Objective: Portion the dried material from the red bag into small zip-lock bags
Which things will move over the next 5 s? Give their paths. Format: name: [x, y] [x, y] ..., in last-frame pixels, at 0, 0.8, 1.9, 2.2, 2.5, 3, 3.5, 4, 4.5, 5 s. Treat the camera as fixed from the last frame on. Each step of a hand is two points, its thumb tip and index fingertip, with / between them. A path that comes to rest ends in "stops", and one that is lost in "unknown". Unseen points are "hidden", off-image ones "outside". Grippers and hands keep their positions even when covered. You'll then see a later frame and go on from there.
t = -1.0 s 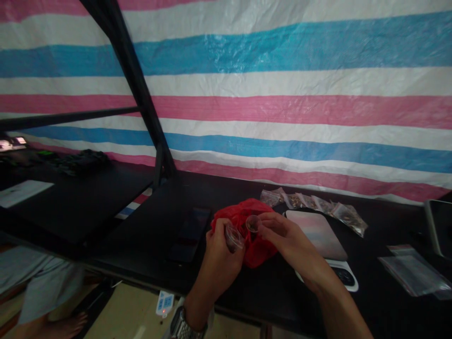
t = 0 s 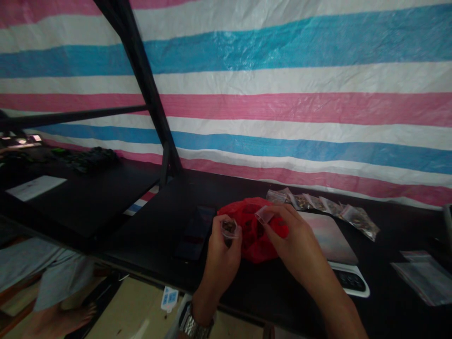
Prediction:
red plastic bag: [253, 229] [253, 229] [272, 238] [270, 237] [271, 240] [278, 246] [277, 245] [278, 240] stops
small clear zip-lock bag: [229, 229] [261, 267] [243, 262] [240, 255] [231, 250] [256, 261] [241, 249] [245, 246] [249, 242] [249, 238]
small clear measuring cup: [264, 215] [268, 232] [272, 244] [271, 244] [271, 246] [275, 251] [277, 249] [274, 235] [259, 233] [255, 232]
left hand: [239, 227]/[235, 225] [272, 258]/[264, 261] [258, 262]/[252, 258] [260, 255]/[245, 252] [252, 245]/[234, 244] [273, 269]/[264, 260] [259, 249]/[249, 245] [256, 241]/[252, 241] [256, 244]/[254, 233] [260, 244]/[250, 225]
right hand: [266, 223]/[257, 217] [268, 235]/[265, 232] [286, 246]/[273, 238] [285, 249]/[272, 241] [285, 259]/[274, 249] [290, 260]/[276, 250] [283, 264]/[275, 250] [281, 243]/[275, 229] [266, 246]/[257, 235] [265, 240]/[248, 227]

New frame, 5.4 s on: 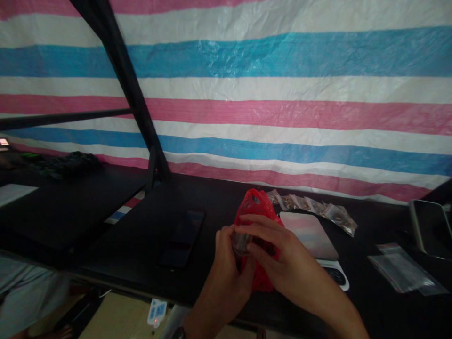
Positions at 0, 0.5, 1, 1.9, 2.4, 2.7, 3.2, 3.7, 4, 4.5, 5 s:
red plastic bag: [258, 235] [258, 235] [258, 235] [258, 235] [255, 251] [257, 250] [259, 250] [261, 249] stops
small clear zip-lock bag: [240, 246] [239, 244] [244, 236] [244, 231] [239, 239] [239, 238] [241, 239] [249, 235] [254, 234] [259, 232] [254, 234]
small clear measuring cup: [243, 239] [241, 238] [249, 223] [258, 239] [260, 241] hidden hidden hidden hidden hidden hidden
left hand: [249, 248]/[244, 232] [249, 249]/[238, 227] [251, 243]/[243, 220] [248, 249]/[244, 217] [239, 245]/[241, 235] [240, 243]/[244, 238] [239, 245]/[247, 241] [247, 236]/[253, 229] [247, 235]/[258, 225] [249, 233]/[259, 221] [242, 234]/[255, 218]
right hand: [249, 243]/[230, 230] [244, 250]/[224, 229] [251, 231]/[245, 218] [261, 228]/[254, 224] [263, 245]/[254, 243] [273, 239]/[263, 240] [273, 232]/[264, 231] [269, 234]/[260, 231] [281, 231]/[264, 228] stops

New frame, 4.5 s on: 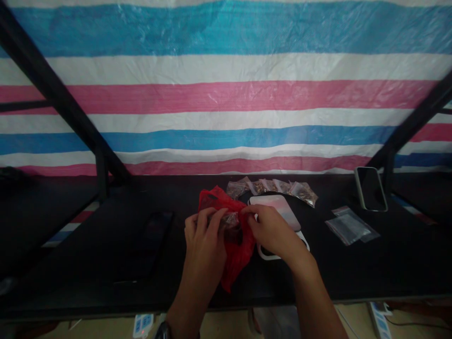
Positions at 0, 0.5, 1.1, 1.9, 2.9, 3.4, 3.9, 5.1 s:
small clear zip-lock bag: [230, 221] [225, 225] [225, 225] [210, 216] [272, 214] [272, 214] [272, 214] [250, 222]
left hand: [215, 225]/[225, 211] [208, 228]/[221, 209] [210, 228]/[222, 208] [218, 217]/[212, 207] [198, 222]/[191, 210] [181, 225]/[176, 220] [172, 228]/[166, 229] [225, 233]/[231, 226]
right hand: [250, 217]/[235, 216] [249, 218]/[234, 217] [248, 219]/[234, 219] [237, 216]/[224, 209] [295, 195]/[289, 196] [294, 199]/[286, 202] [290, 198]/[284, 203] [247, 201]/[253, 192]

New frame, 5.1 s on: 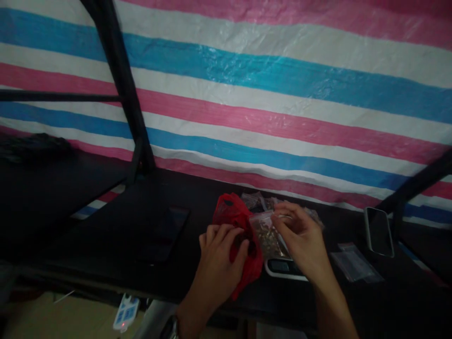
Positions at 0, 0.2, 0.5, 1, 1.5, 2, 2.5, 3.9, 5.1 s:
red plastic bag: [237, 237] [230, 231] [232, 230] [230, 232] [229, 233] [232, 235] [230, 237] [229, 238] [231, 234]
small clear zip-lock bag: [268, 234] [257, 238] [258, 234] [257, 234] [258, 233] [261, 238] [256, 234] [257, 232] [253, 241]
left hand: [242, 240]/[246, 235] [247, 243]/[253, 249] [253, 251]/[258, 250] [257, 255]/[261, 243] [259, 258]/[260, 237] [259, 265]/[260, 243] [263, 263]/[260, 241] [262, 272]/[271, 255] [243, 231]/[247, 241]
right hand: [271, 215]/[274, 208] [255, 220]/[255, 214] [257, 223]/[255, 216] [253, 222]/[251, 218] [254, 221]/[252, 217] [259, 224]/[255, 218] [254, 223]/[250, 220] [252, 223]/[249, 221] [251, 220]/[248, 219]

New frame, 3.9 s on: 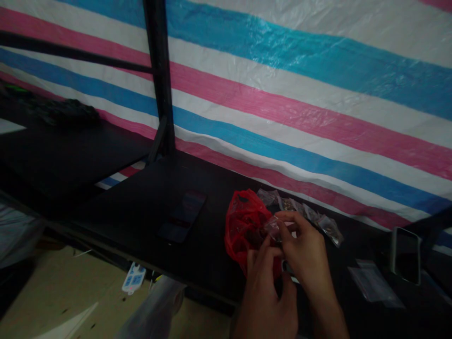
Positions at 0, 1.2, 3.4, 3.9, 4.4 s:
small clear zip-lock bag: [276, 232] [270, 239] [302, 240] [304, 240] [302, 243]
left hand: [283, 274]/[293, 258] [269, 228]/[269, 239] [273, 270]/[287, 266] unknown
right hand: [276, 222]/[271, 219] [275, 219]/[270, 216] [332, 224]/[323, 221] [315, 223]/[309, 222] [307, 226]/[302, 226]

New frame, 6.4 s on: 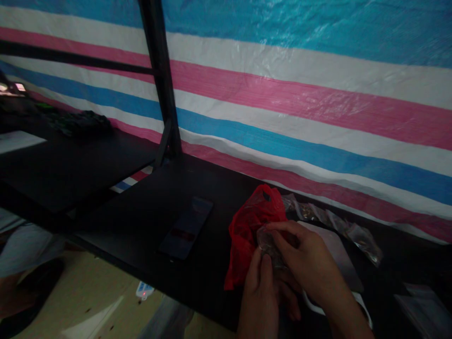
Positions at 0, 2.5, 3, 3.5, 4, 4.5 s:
small clear zip-lock bag: [270, 246] [322, 250] [322, 250] [313, 252] [240, 250] [253, 254]
right hand: [271, 229]/[262, 228] [364, 236]/[343, 236] [349, 234]/[337, 231] [332, 255]/[327, 243] [268, 239]/[264, 224] [270, 243]/[262, 227]

